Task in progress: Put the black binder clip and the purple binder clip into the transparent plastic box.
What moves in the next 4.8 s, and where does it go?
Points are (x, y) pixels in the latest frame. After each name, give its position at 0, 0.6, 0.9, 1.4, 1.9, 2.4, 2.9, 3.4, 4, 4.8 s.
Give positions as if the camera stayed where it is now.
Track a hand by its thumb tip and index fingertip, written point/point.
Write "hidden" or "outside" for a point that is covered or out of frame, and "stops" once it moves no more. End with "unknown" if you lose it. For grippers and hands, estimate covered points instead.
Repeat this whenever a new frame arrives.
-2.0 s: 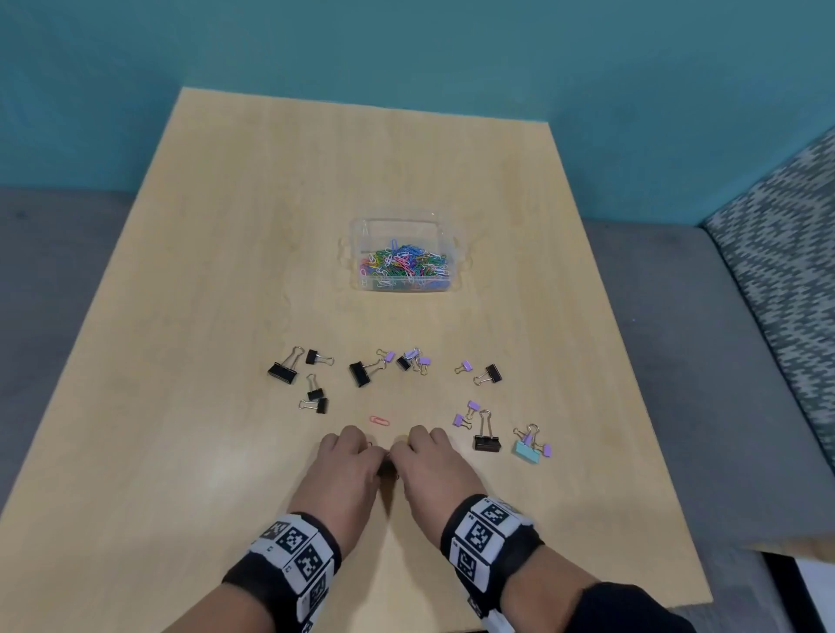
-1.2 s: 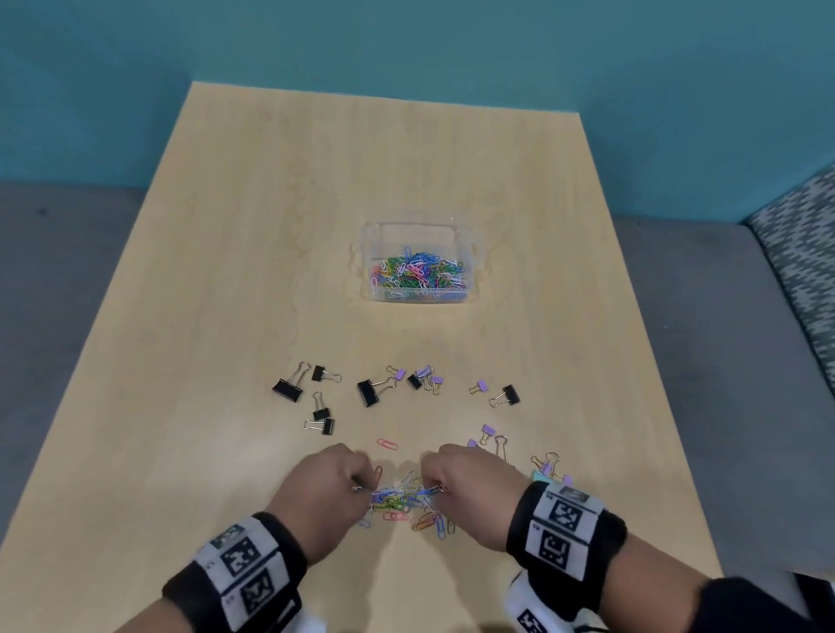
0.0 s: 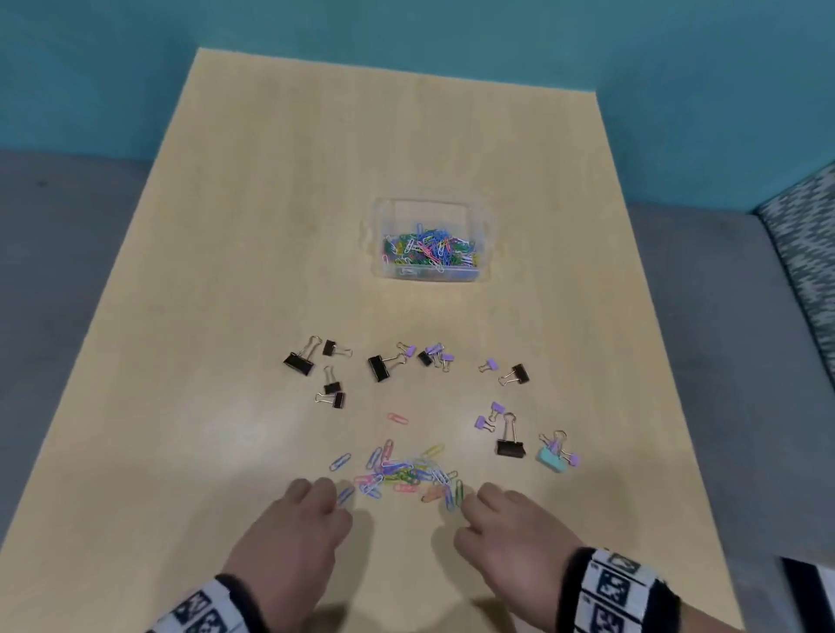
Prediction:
bunch of colorful paper clips: (402, 475) (396, 466) (402, 455) (411, 456) (408, 463) (405, 463) (405, 463) (393, 459) (399, 457) (407, 454)
left hand: (312, 555)/(326, 551) (375, 519)/(372, 433) (396, 468)/(406, 417) (364, 495)/(382, 477) (383, 457)/(383, 459) (407, 239)/(405, 236) (348, 389)/(362, 391) (351, 498)/(360, 477) (379, 471)/(395, 451) (386, 439)/(382, 445)
right hand: (504, 570)/(494, 563) (415, 509)/(424, 427) (419, 468)/(411, 421) (454, 473)/(424, 454) (455, 457)/(449, 464) (460, 251)/(465, 241) (486, 415)/(475, 411) (446, 494)/(429, 483) (438, 487)/(411, 446) (437, 442)/(433, 449)

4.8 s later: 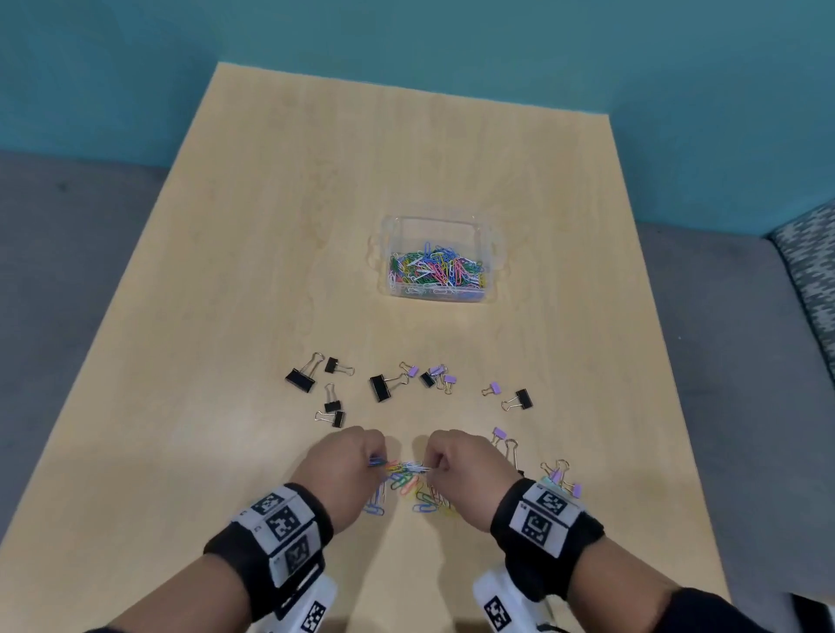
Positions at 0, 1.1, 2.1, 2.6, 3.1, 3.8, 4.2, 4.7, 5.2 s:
bunch of colorful paper clips: (406, 479) (405, 484) (407, 466) (412, 463) (417, 478) (417, 478) (402, 490) (406, 493) (407, 482)
left hand: (385, 462)/(380, 469) (341, 568)/(354, 564) (396, 465)/(395, 463) (387, 461)/(380, 471) (408, 288)/(399, 289) (394, 456)/(412, 438) (363, 521)/(373, 510) (361, 527)/(372, 501) (358, 498)/(376, 489)
right hand: (437, 468)/(431, 474) (490, 557)/(472, 547) (433, 483)/(421, 473) (436, 468)/(433, 471) (465, 307)/(478, 297) (457, 457)/(433, 419) (445, 532)/(422, 498) (440, 532)/(431, 513) (426, 475)/(420, 453)

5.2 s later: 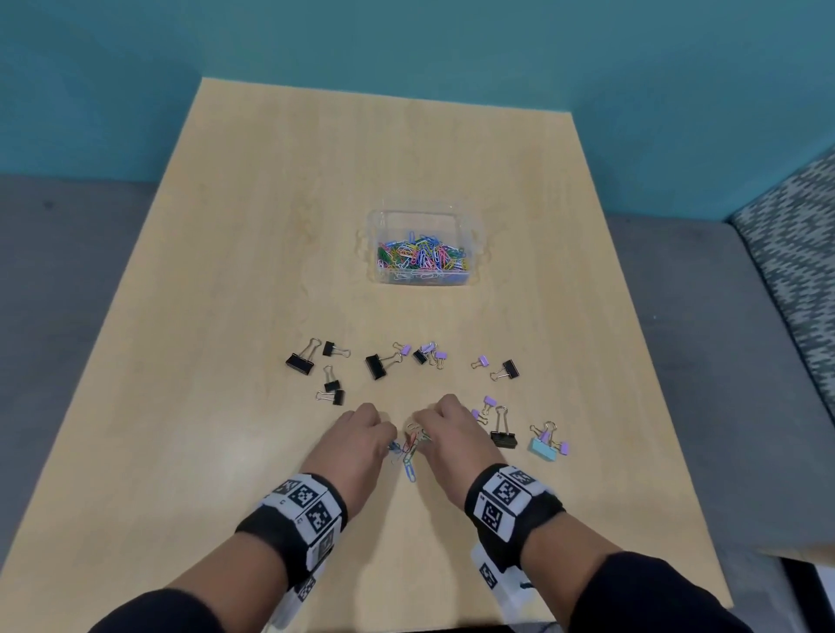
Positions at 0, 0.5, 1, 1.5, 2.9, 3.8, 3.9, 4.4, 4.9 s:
bunch of colorful paper clips: (407, 449) (406, 446) (413, 445) (416, 437) (405, 448) (458, 343) (466, 292) hidden hidden
left hand: (361, 470)/(378, 459) (370, 437)/(383, 436) (377, 441)/(389, 440) (400, 251)/(405, 246) (388, 438)/(387, 445) (370, 359)/(365, 364) (384, 307)/(380, 310) (389, 295)/(394, 294) (386, 436)/(391, 418)
right hand: (424, 443)/(417, 424) (437, 438)/(424, 428) (450, 420)/(448, 420) (473, 248)/(468, 247) (433, 451)/(420, 450) (474, 362)/(466, 357) (477, 311)/(470, 306) (469, 297)/(459, 295) (415, 444)/(399, 435)

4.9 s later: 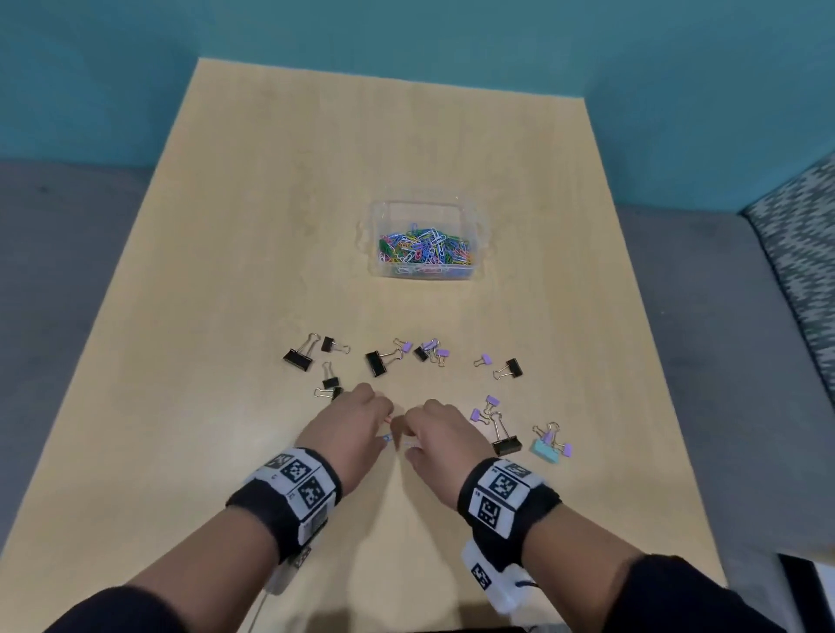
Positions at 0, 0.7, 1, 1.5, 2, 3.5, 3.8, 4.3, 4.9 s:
large black binder clip: (299, 358) (299, 358) (299, 358) (299, 358) (299, 358) (261, 379) (273, 370) hidden hidden
small black binder clip: (337, 393) (337, 393) (337, 393) (337, 393) (337, 393) (337, 393) (337, 393) (320, 387) (301, 381)
teal binder clip: (545, 450) (545, 450) (545, 450) (545, 450) (545, 450) (602, 453) hidden hidden hidden
left hand: (385, 435)/(390, 416) (368, 435)/(384, 421) (364, 435)/(375, 430) (352, 465)/(377, 446) (419, 234)/(420, 224) (266, 371)/(267, 364) (296, 365)/(286, 380) (345, 384)/(329, 384) (312, 386)/(321, 381)
right hand: (415, 444)/(399, 435) (430, 445)/(413, 443) (457, 354)/(445, 348) (463, 236)/(459, 222) (575, 424)/(556, 396) (603, 424)/(598, 435) (549, 453)/(563, 439) (559, 443)/(567, 446) (566, 441)/(570, 437)

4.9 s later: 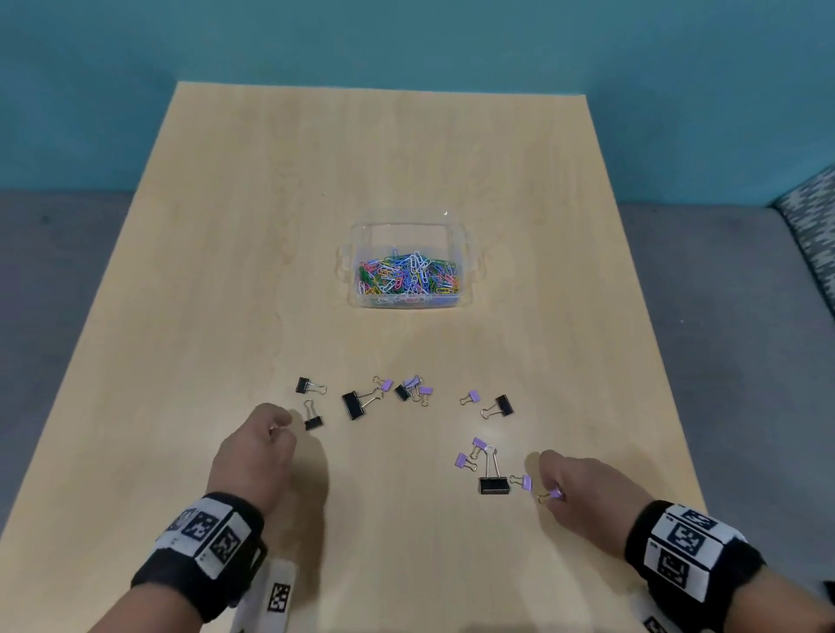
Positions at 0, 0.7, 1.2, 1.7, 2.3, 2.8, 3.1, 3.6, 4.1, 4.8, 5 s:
small black binder clip: (304, 385) (303, 385) (288, 363) (372, 215) hidden hidden hidden hidden hidden hidden hidden
large black binder clip: (354, 405) (354, 405) (354, 405) (354, 405) (354, 405) (354, 405) (354, 405) (353, 404) (347, 331) (396, 239) (396, 239)
small black binder clip: (504, 406) (504, 406) (504, 406) (504, 406) (504, 406) (504, 406) (504, 406) (544, 428) (534, 466) hidden hidden
teal binder clip: hidden (505, 276) (411, 240) stops
purple binder clip: (526, 483) (526, 483) (526, 483) (526, 483) (540, 454) (551, 430) (551, 433) (551, 437) hidden hidden hidden
purple binder clip: (555, 493) (481, 330) (440, 240) stops
left hand: (283, 434)/(292, 429) (306, 387)/(303, 381) (301, 371)/(297, 370) (371, 220)/(374, 219) (323, 320)/(318, 318) (321, 421)/(322, 416) (322, 428)/(321, 429) (377, 417)/(347, 387) (374, 340)/(342, 333) (397, 259)/(387, 244) (400, 362)/(398, 345)
right hand: (560, 491)/(563, 490) (488, 266)/(492, 262) (438, 217)/(442, 208) (538, 513)/(517, 477) (534, 484)/(526, 484) (539, 415)/(526, 402) (509, 417)/(499, 393) (541, 422)/(529, 407) (516, 463)/(523, 472) (482, 501)/(498, 492) (511, 513)/(506, 496)

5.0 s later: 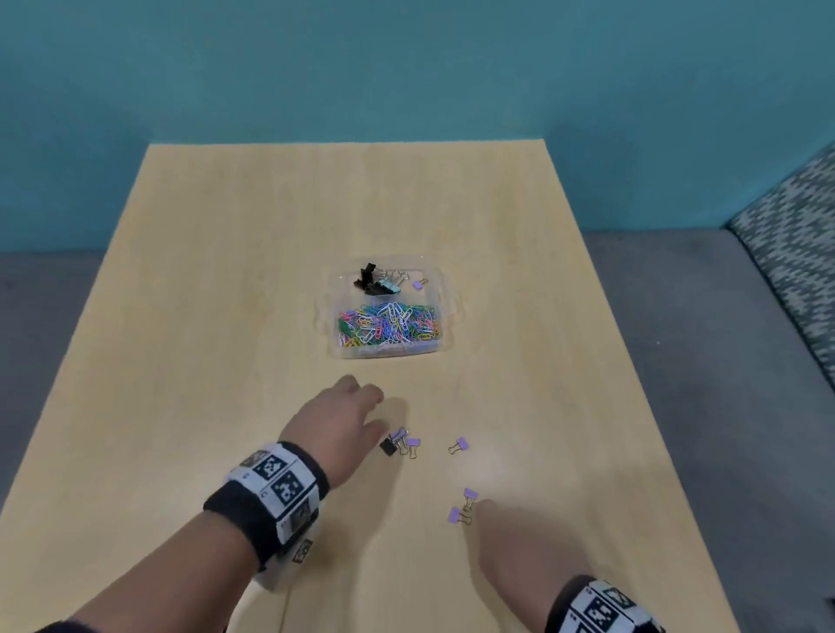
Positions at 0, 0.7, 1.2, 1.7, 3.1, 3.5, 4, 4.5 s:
small black binder clip: (389, 446) (389, 446) (385, 443) (393, 450) (388, 436) (356, 296) hidden hidden
purple binder clip: (399, 435) (399, 435) (399, 435) (400, 445) hidden hidden hidden (363, 290)
purple binder clip: (462, 444) (462, 444) (462, 444) (462, 443) hidden hidden hidden (485, 334)
purple binder clip: (471, 495) (471, 495) (471, 495) (471, 495) (471, 494) (500, 481) (545, 462) (491, 332)
left hand: (384, 416)/(382, 398) (363, 443)/(372, 436) (390, 443)/(378, 437) (402, 445)/(386, 443) (381, 448)/(379, 442) (350, 309)/(347, 305) (391, 296)/(391, 295) (407, 460)/(423, 437)
right hand: (510, 568)/(504, 550) (418, 267)/(422, 272) (405, 268)/(407, 263) (465, 444)/(456, 424) (489, 487)/(474, 491) (491, 488)/(487, 486) (536, 456)/(552, 451) (474, 310)/(475, 321)

